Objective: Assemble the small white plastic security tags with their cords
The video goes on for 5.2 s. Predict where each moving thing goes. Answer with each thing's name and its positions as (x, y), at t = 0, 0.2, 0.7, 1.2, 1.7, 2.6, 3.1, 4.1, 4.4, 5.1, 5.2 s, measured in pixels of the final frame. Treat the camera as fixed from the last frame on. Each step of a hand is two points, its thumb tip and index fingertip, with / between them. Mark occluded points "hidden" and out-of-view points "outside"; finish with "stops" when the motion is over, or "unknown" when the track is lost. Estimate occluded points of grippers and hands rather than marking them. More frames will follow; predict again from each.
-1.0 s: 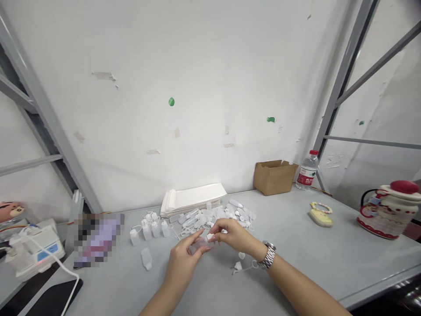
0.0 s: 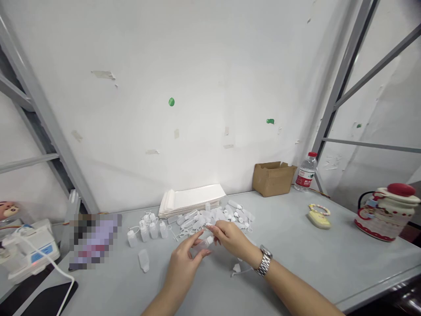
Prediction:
small translucent plastic bottle with white cap and cord: (202, 244) (199, 241) (199, 240) (200, 243) (199, 244) (192, 234) (196, 236) (196, 237) stops
left hand: (206, 248)/(204, 231) (206, 243)/(202, 228) (204, 242)/(200, 227) (207, 243)/(208, 231) (201, 248)/(203, 231) (195, 228)/(198, 225) (199, 230)/(200, 224) (201, 238)/(202, 226) stops
right hand: (210, 225)/(216, 244) (208, 234)/(206, 231) (207, 234)/(207, 234) (209, 236)/(206, 237) (205, 234)/(209, 242) (208, 230)/(205, 220) (212, 226)/(207, 223) (211, 224)/(210, 223) (211, 224)/(209, 222) (210, 225)/(209, 226) (210, 225)/(209, 227)

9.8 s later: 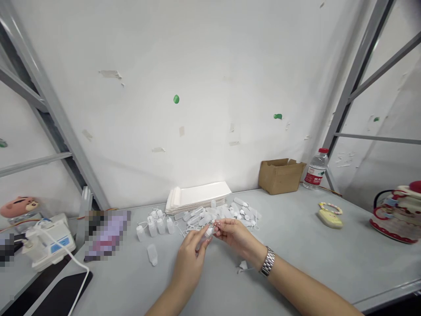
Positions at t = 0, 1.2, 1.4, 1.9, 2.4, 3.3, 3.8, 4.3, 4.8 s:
right hand: (218, 224)/(216, 226) (215, 222)/(215, 227) (215, 222)/(214, 227) (218, 226)/(212, 221) (219, 226)/(212, 219) (220, 218)/(218, 214) (220, 220)/(217, 217) (223, 216)/(221, 217) (223, 219)/(222, 222)

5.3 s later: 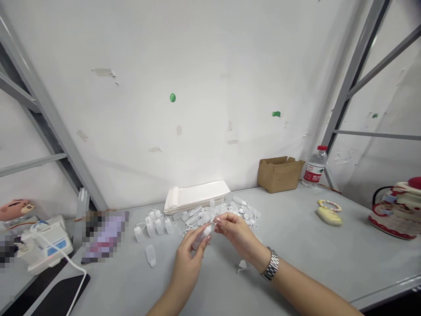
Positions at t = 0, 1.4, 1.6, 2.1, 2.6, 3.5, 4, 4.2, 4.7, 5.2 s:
small translucent plastic bottle with white cap and cord: (203, 235) (203, 235) (203, 235) (204, 237) (204, 237) (205, 238) (203, 237) (205, 236) (233, 203) (257, 200)
left hand: (208, 237)/(209, 225) (207, 238)/(209, 226) (207, 238)/(210, 226) (207, 238)/(210, 228) (208, 238)/(210, 227) (209, 240)/(213, 231) (207, 236)/(199, 218) (210, 243)/(201, 218) (208, 242)/(201, 220) (209, 242)/(210, 229)
right hand: (218, 220)/(218, 222) (215, 222)/(217, 227) (214, 222)/(216, 228) (213, 224)/(215, 229) (212, 225)/(215, 231) (214, 224)/(216, 232) (208, 233)/(207, 225) (207, 237)/(205, 229) (230, 201)/(230, 202) (254, 197)/(254, 197)

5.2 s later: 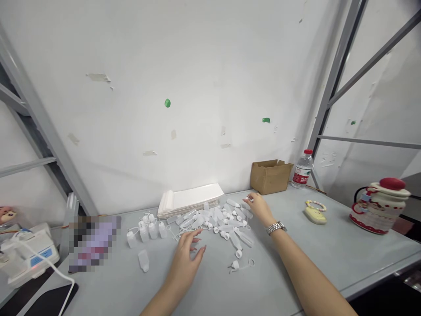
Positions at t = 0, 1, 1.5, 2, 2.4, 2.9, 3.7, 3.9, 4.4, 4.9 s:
small translucent plastic bottle: hidden hidden hidden hidden hidden (226, 204) (204, 222) (206, 223) (201, 239) (200, 247)
thin white plastic cord with ring: hidden hidden hidden hidden hidden hidden (206, 244) (202, 239) (190, 234) (193, 241)
left hand: (202, 244)/(203, 231) (203, 244)/(204, 232) (202, 245)/(204, 232) (203, 246)/(205, 233) (202, 246)/(204, 233) (208, 241)/(205, 231) (211, 246)/(210, 245) (203, 237)/(202, 239) (186, 229)/(189, 227) (194, 230)/(195, 233)
right hand: (246, 199)/(246, 199) (247, 203)/(250, 203) (255, 205)/(253, 206) (250, 215)/(249, 214) (247, 216)/(247, 218) (227, 210)/(231, 214) (207, 234)/(210, 233) (207, 233)/(213, 231) (204, 248)/(209, 242) (203, 258)/(207, 252)

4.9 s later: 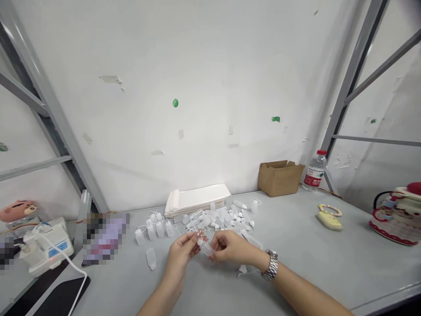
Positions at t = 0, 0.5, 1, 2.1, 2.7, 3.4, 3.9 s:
small translucent plastic bottle: (207, 248) (207, 239) (207, 235) (205, 235) (205, 234) (205, 237) (207, 232)
thin white plastic cord with ring: (200, 241) (199, 232) (200, 232) (198, 232) (198, 232) (197, 232) (198, 227)
left hand: (201, 231)/(202, 233) (199, 229)/(202, 228) (202, 230)/(204, 228) (200, 228)/(205, 226) (203, 232)/(206, 226) (198, 229)/(206, 227) (199, 230)/(206, 216)
right hand: (210, 260)/(214, 254) (208, 249)/(214, 247) (208, 243)/(212, 238) (209, 236)/(210, 239) (208, 237)/(209, 239) (206, 243)/(208, 245) (214, 234)/(212, 244)

